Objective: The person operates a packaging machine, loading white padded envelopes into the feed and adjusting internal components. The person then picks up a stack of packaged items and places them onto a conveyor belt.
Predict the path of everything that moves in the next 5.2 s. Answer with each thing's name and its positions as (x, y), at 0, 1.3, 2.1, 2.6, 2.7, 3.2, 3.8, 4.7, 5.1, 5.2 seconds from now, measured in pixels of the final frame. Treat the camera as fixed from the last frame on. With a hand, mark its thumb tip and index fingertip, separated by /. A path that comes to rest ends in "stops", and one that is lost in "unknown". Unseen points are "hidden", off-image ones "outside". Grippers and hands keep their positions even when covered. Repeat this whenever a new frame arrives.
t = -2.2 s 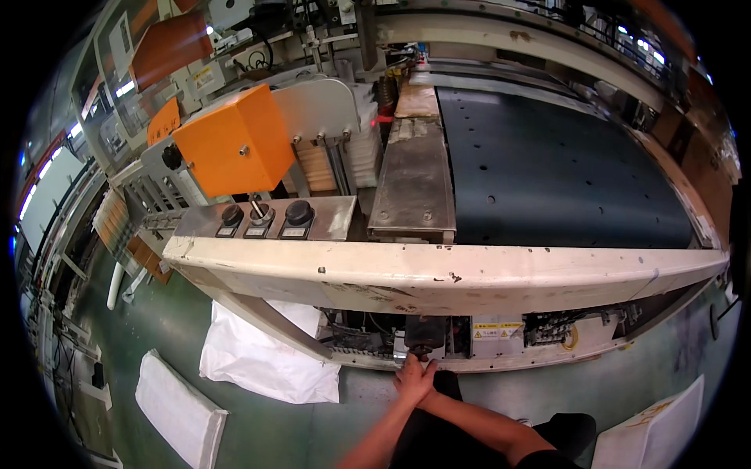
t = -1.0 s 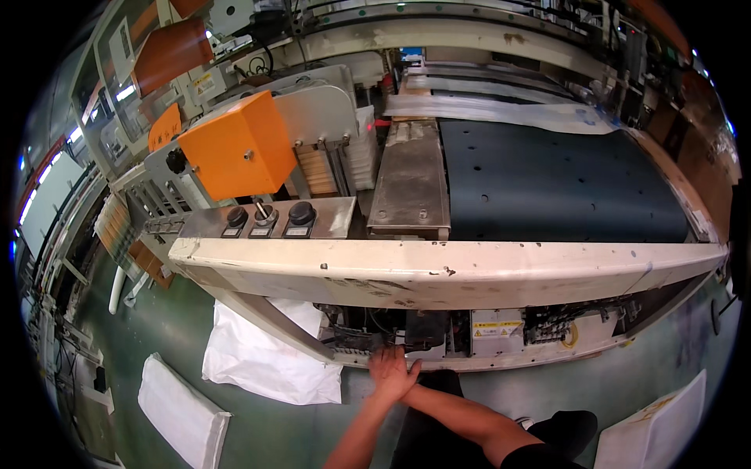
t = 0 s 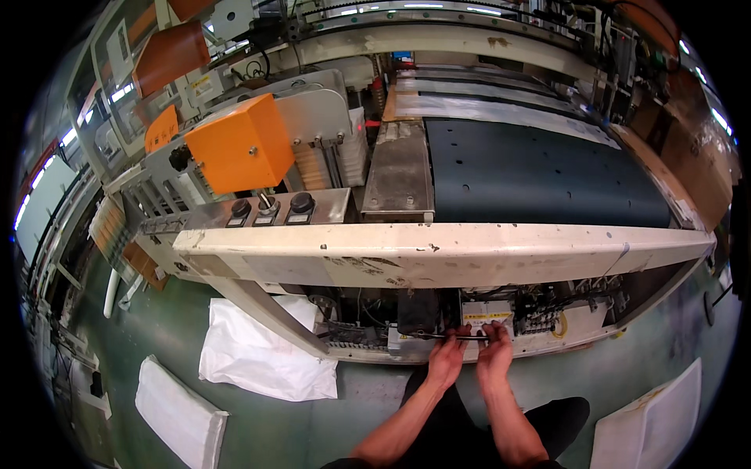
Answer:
dark metal adjustable wrench: (455, 338) (392, 342) (391, 339) (388, 336) (387, 334) (377, 332) (386, 335) stops
left hand: (452, 338)/(454, 331) (398, 344)/(389, 344) (394, 343)/(387, 342) (392, 339)/(387, 337) (391, 337)/(385, 336) (385, 335)/(377, 330) (389, 337)/(384, 335) stops
right hand: (502, 330)/(494, 323) (385, 405)/(381, 401) (626, 255)/(633, 231) (626, 254)/(633, 232) (625, 254)/(632, 231) (616, 252)/(623, 230) (621, 253)/(627, 231) stops

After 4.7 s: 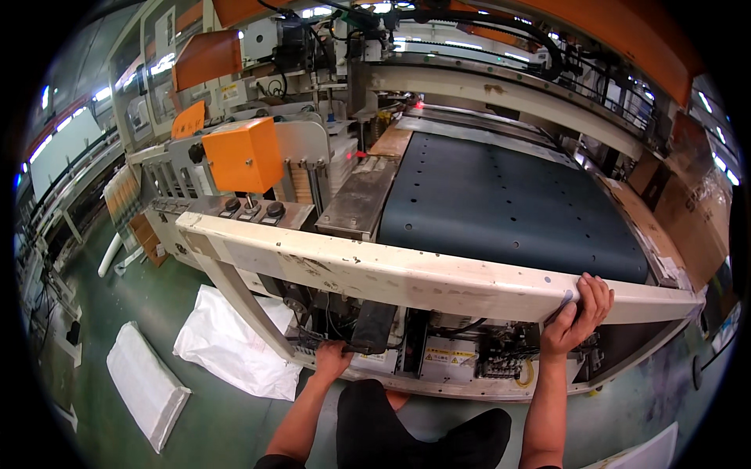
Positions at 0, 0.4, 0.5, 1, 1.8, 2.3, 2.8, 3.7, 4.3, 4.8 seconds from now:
dark metal adjustable wrench: (346, 348) (346, 348) (346, 348) (345, 349) (346, 350) (348, 350) (352, 354) (403, 351) (394, 340) (388, 346)
left hand: (349, 351)/(344, 351) (349, 352)/(344, 351) (348, 352)/(344, 351) (348, 351)/(344, 351) (349, 352)/(345, 350) (350, 352)/(346, 350) (361, 355)/(357, 357) (394, 338)/(391, 352) (385, 340)/(393, 332) (393, 350)/(389, 342)

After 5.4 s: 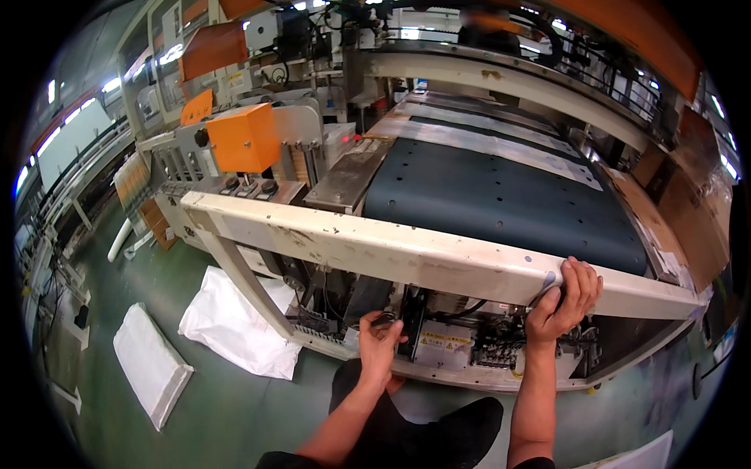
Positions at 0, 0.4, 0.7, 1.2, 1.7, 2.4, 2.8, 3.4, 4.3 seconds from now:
left hand: (398, 324)/(383, 313) (393, 316)/(382, 310) (391, 315)/(380, 307) (401, 313)/(402, 310) (410, 308)/(410, 301) stops

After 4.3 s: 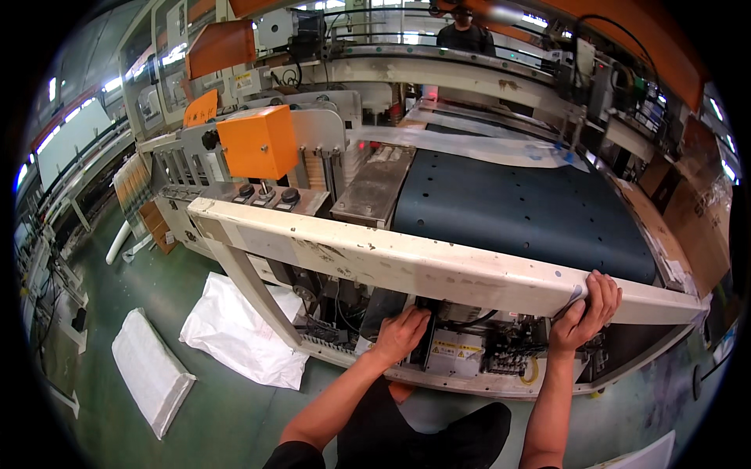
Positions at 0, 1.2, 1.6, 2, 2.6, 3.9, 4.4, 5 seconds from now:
left hand: (425, 319)/(426, 314) (422, 321)/(422, 312) (375, 303)/(373, 300) (311, 310)/(317, 312) (391, 360)/(392, 363) (400, 358)/(400, 361) (386, 358)/(391, 357) (383, 353)/(389, 354)

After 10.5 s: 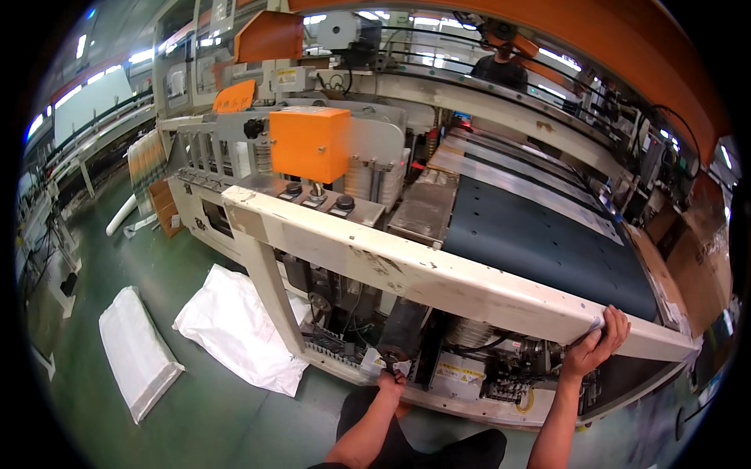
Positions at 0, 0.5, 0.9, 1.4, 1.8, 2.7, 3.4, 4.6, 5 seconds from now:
dark metal adjustable wrench: (391, 371) (402, 373) (386, 396) (437, 457) (406, 452) hidden (383, 412) (378, 412) (377, 411)
left hand: (388, 368)/(393, 370) (393, 371)/(400, 372) (405, 391)/(402, 400) (431, 437)/(425, 448) (415, 418)/(410, 427) (431, 412)/(423, 413) stops
right hand: (600, 332)/(611, 311) (607, 332)/(615, 312) (607, 327)/(615, 308) (598, 327)/(610, 305) (585, 337)/(596, 313) (584, 341)/(598, 317) (593, 340)/(605, 318) stops

